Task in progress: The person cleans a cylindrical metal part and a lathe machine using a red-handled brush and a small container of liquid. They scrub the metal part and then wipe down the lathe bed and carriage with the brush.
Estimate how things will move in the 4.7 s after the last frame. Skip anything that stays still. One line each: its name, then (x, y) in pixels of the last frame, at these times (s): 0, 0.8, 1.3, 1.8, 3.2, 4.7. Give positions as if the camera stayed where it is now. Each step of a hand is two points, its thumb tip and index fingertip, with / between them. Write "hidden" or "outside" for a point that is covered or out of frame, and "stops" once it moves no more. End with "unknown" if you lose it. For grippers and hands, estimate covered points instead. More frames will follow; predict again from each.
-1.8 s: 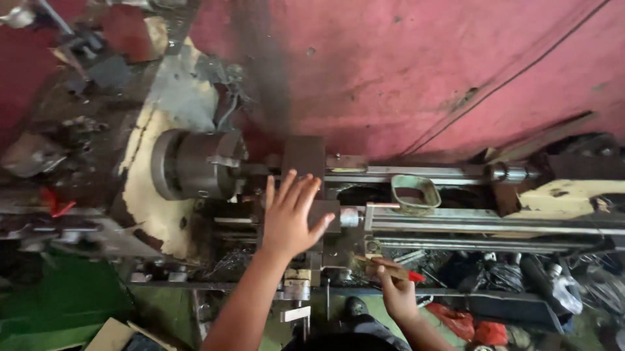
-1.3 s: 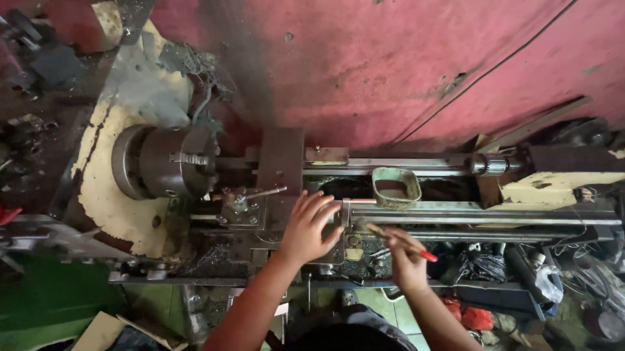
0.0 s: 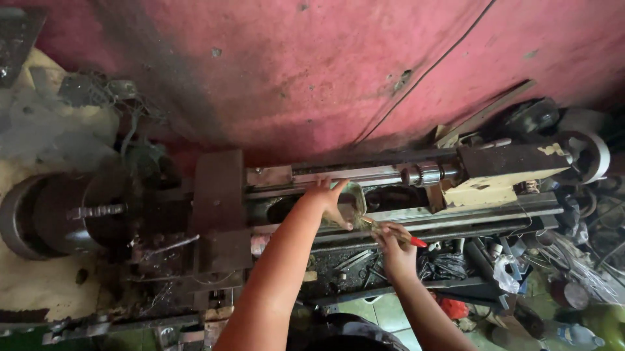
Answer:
red-tipped wooden brush: (393, 232) (359, 200) (318, 197) (299, 188) (303, 188) (285, 175)
small pale green square container: (348, 202) (308, 190) (286, 191) (281, 190) stops
left hand: (352, 231)/(348, 178) (312, 220)/(303, 169) (297, 222)/(279, 174) (298, 222)/(278, 178) (295, 213)/(271, 177) (292, 216)/(272, 181)
right hand: (384, 228)/(385, 225) (352, 203)/(359, 195) (310, 197)/(314, 195) (297, 200)/(304, 191) (299, 192)/(295, 184) (283, 186)/(293, 177)

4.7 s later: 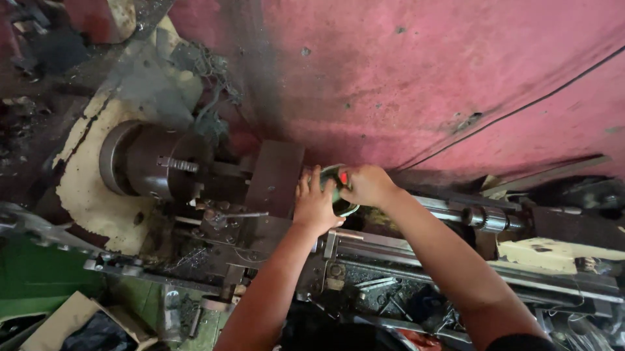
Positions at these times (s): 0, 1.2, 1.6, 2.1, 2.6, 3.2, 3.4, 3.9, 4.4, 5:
red-tipped wooden brush: (344, 180) (342, 170) (362, 162) (347, 194) (330, 192) (332, 203) (356, 212) (339, 216) (342, 225) (391, 227)
small pale green square container: (338, 190) (335, 192) (329, 187) (291, 173) (285, 174) (291, 175) (293, 175) (316, 178) (321, 181) (325, 185)
left hand: (342, 221)/(332, 183) (342, 220)/(329, 183) (341, 216)/(322, 179) (308, 194)/(280, 166) (305, 193)/(274, 169) (308, 196)/(280, 169) (310, 198)/(284, 169) (330, 203)/(307, 171) (333, 207)/(313, 173) (333, 214)/(319, 178)
right hand: (339, 191)/(351, 184) (338, 176)/(350, 174) (355, 162)/(361, 163) (347, 194)/(342, 192) (326, 196)/(328, 195) (321, 203)/(322, 198) (355, 210)/(355, 206) (332, 216)/(332, 209) (333, 224)/(335, 212) (387, 227)/(391, 222)

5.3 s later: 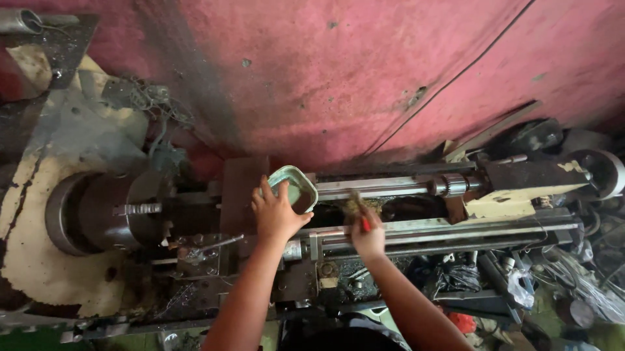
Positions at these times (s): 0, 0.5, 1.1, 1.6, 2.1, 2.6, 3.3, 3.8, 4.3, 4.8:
red-tipped wooden brush: (360, 213) (386, 210) (395, 211) (363, 215) (370, 223) (417, 207) (412, 207) (412, 205) (353, 218) (324, 220)
small pale green square container: (292, 190) (295, 192) (296, 195) (320, 187) (346, 186) (355, 191) (351, 189) (337, 185) (308, 185) (299, 186)
left hand: (308, 216)/(285, 184) (308, 219)/(288, 186) (309, 222)/(290, 189) (333, 215)/(314, 181) (356, 214)/(341, 178) (359, 222)/(351, 184) (356, 219)/(347, 181) (347, 214)/(333, 179) (323, 210)/(301, 180) (317, 208)/(292, 182)
right hand: (355, 215)/(357, 206) (382, 211)/(386, 202) (391, 210)/(395, 202) (358, 217)/(359, 206) (365, 223)/(363, 210) (413, 208)/(418, 199) (408, 211)/(412, 203) (408, 206)/(412, 198) (350, 220)/(348, 206) (320, 220)/(315, 211)

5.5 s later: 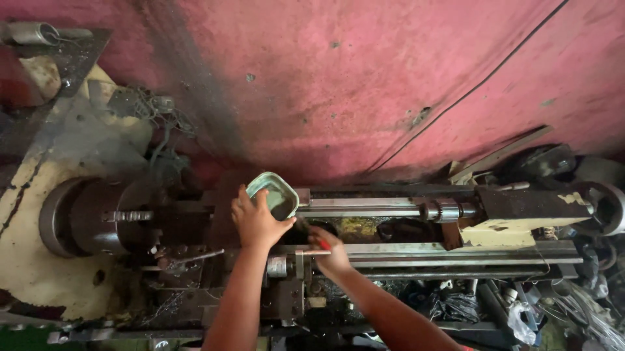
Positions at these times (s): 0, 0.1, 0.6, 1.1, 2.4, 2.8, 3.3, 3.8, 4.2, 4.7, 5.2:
red-tipped wooden brush: (315, 237) (306, 238) (310, 230) (304, 235) (320, 240) (335, 229) (330, 241) (336, 243) (332, 241) (321, 241) (305, 229)
small pale green square container: (272, 197) (270, 198) (272, 198) (271, 199) (285, 205) (281, 203) (266, 199) (285, 207) (286, 212) (271, 203) (267, 198)
left hand: (291, 218)/(264, 193) (289, 218)/(261, 195) (290, 221)/(263, 196) (290, 221)/(263, 196) (297, 233)/(280, 201) (294, 230)/(274, 198) (285, 221)/(257, 195) (296, 236)/(280, 200) (297, 241)/(283, 205) (289, 226)/(264, 197) (285, 221)/(257, 195)
right hand: (308, 242)/(308, 230) (293, 236)/(293, 226) (303, 229)/(302, 225) (292, 232)/(293, 224) (315, 241)/(315, 233) (329, 233)/(334, 227) (332, 252)/(324, 233) (336, 251)/(329, 234) (333, 252)/(325, 231) (318, 247)/(313, 234) (294, 227)/(294, 221)

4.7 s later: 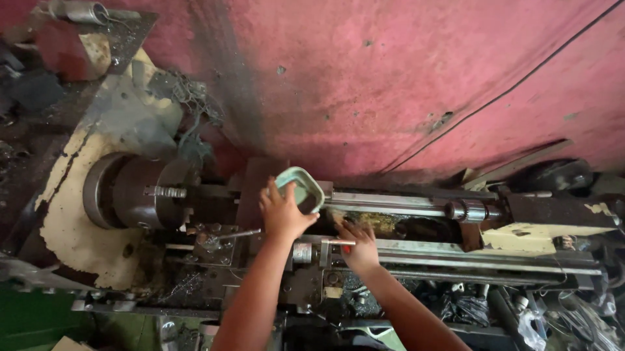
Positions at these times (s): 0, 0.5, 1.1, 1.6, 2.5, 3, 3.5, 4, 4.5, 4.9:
red-tipped wooden brush: (342, 234) (327, 221) (325, 227) (360, 225) (357, 227) (360, 227) (403, 228) (384, 230) (382, 237) (424, 229)
small pale green square container: (299, 192) (296, 187) (299, 190) (307, 192) (313, 195) (314, 196) (315, 198) (335, 197) (358, 201) (357, 204)
left hand: (314, 217)/(293, 186) (312, 211)/(288, 183) (314, 214)/(293, 186) (318, 221)/(301, 188) (322, 224)/(309, 190) (323, 225)/(310, 190) (323, 227)/(311, 193) (341, 226)/(331, 190) (359, 231)/(355, 194) (359, 233)/(355, 197)
right hand: (339, 239)/(334, 226) (316, 218)/(317, 213) (317, 226)/(319, 216) (356, 226)/(357, 221) (351, 229)/(356, 225) (354, 230)/(359, 223) (400, 229)/(404, 222) (378, 233)/(381, 225) (377, 235)/(378, 230) (419, 231)/(427, 224)

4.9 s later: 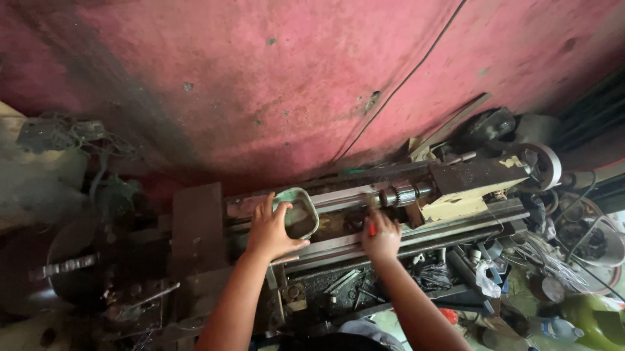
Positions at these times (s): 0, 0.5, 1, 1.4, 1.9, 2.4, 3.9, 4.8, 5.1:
red-tipped wooden brush: (370, 216) (379, 213) (362, 198) (337, 197) (355, 181) (315, 195) (305, 218) stops
small pale green square container: (294, 214) (294, 214) (288, 210) (280, 207) (270, 209) (251, 211) (252, 216) stops
left hand: (303, 243)/(290, 208) (302, 244)/(290, 208) (299, 238)/(283, 205) (294, 234)/(274, 203) (286, 236)/(263, 205) (270, 235)/(244, 206) (269, 242)/(246, 214) stops
right hand: (366, 220)/(372, 212) (376, 216)/(380, 209) (358, 198)/(359, 192) (339, 200)/(343, 194) (353, 182)/(356, 182) (305, 196)/(310, 198) (301, 225)/(295, 218) stops

